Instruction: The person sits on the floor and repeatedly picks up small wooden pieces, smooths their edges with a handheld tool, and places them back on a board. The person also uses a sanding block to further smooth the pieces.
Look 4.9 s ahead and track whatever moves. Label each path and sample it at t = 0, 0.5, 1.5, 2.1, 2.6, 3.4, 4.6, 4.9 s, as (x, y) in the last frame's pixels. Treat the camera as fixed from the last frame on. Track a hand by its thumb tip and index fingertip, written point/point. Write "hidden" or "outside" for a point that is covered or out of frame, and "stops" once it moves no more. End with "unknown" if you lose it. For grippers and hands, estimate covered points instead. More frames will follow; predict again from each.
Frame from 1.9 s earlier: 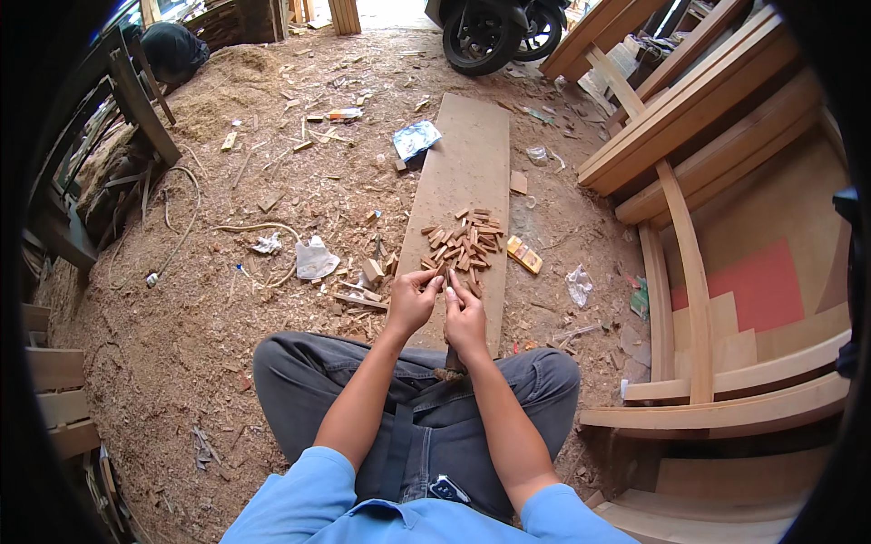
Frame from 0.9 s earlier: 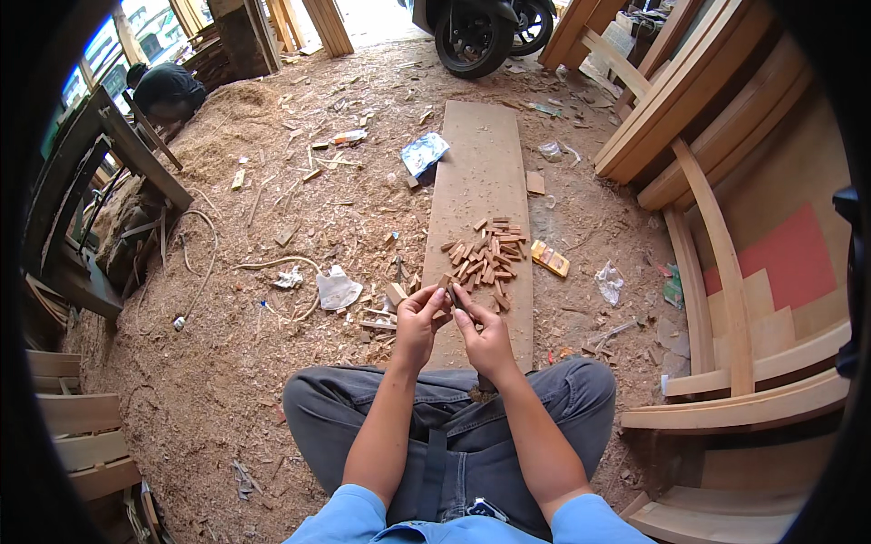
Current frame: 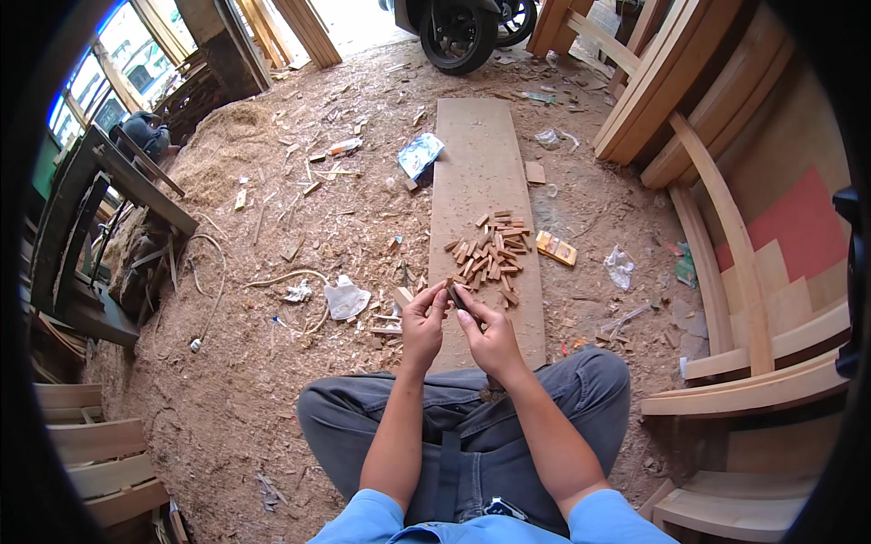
chisel with worn wooden handle: (478, 337) (479, 338) (475, 347) (475, 350) (508, 322) (468, 346) stops
small wooden peg: (448, 283) (450, 284) (447, 288) (458, 286) (459, 297) (445, 284) (444, 287) (451, 289)
left hand: (445, 293)/(448, 282) (450, 297)/(451, 287) (445, 301)/(443, 291) (452, 299)/(453, 287) (454, 307)/(452, 299) (440, 295)/(439, 286) (442, 298)/(440, 288) (449, 299)/(447, 289)
right hand: (461, 314)/(457, 290) (463, 313)/(460, 291) (460, 320)/(459, 296) (466, 310)/(467, 290) (513, 284)/(518, 270) (453, 313)/(451, 292) (457, 311)/(454, 296) (460, 306)/(461, 290)

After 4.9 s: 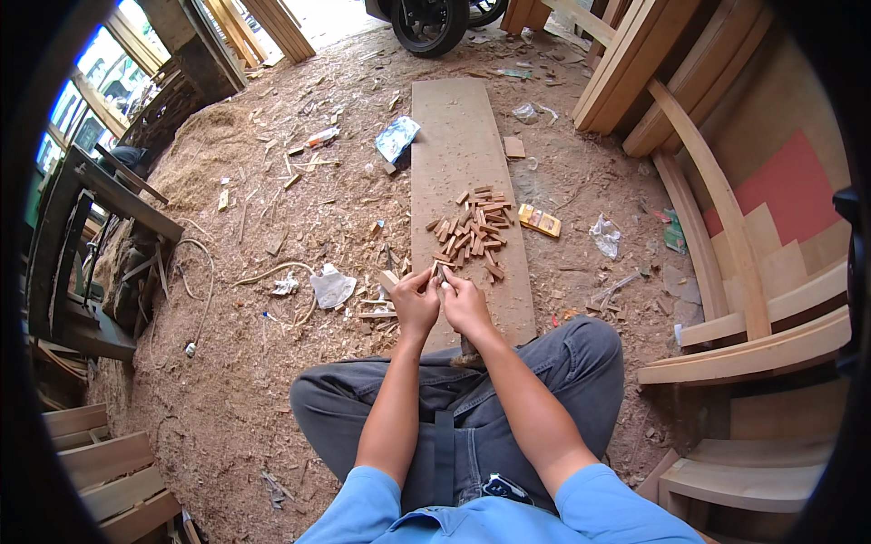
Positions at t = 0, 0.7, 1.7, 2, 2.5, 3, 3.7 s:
chisel with worn wooden handle: (459, 322) (455, 325) (455, 317) (467, 331) (460, 308) (467, 261) (468, 268)
small wooden peg: (434, 268) (431, 270) (429, 268) (434, 294) (435, 305) (437, 309) (444, 316)
left hand: (433, 278)/(430, 268) (429, 281)/(426, 270) (428, 279)/(424, 274) (433, 299)/(425, 295) (432, 306)/(425, 305) (432, 308)/(425, 310) (437, 316)/(433, 315)
right hand: (444, 284)/(445, 268) (441, 291)/(440, 278) (444, 296)/(454, 270) (463, 312)/(479, 288) (461, 280)/(449, 285) (476, 272)/(471, 262) (445, 265)/(468, 252)

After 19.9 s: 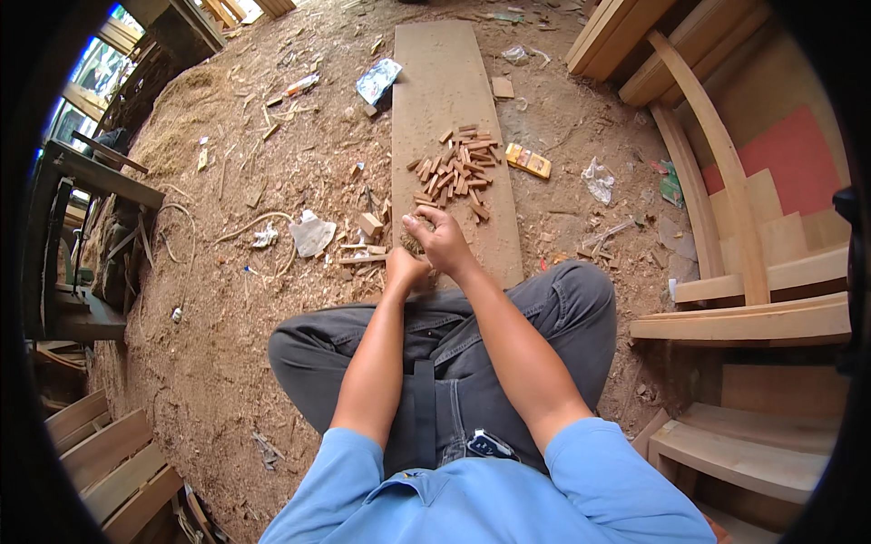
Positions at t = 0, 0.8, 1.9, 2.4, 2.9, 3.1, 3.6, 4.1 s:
chisel with worn wooden handle: (414, 241) (406, 244) (413, 243) (456, 220) (479, 270) (476, 275) (474, 273) (437, 237)
small wooden peg: hidden hidden hidden (410, 206) (392, 191) (385, 190) (385, 194) (376, 189)
left hand: (429, 256)/(416, 260) (434, 256)/(416, 242) (428, 255)/(418, 259) (410, 215)/(408, 215) (391, 203)/(386, 202) (382, 201)/(375, 199) (386, 206)/(369, 201) (379, 205)/(361, 187)
right hand: (403, 219)/(406, 227) (394, 227)/(401, 224) (401, 220)/(407, 220) (454, 196)/(462, 199) (468, 276)/(478, 278) (464, 296)/(480, 286) (457, 265)/(457, 245) (437, 210)/(430, 178)

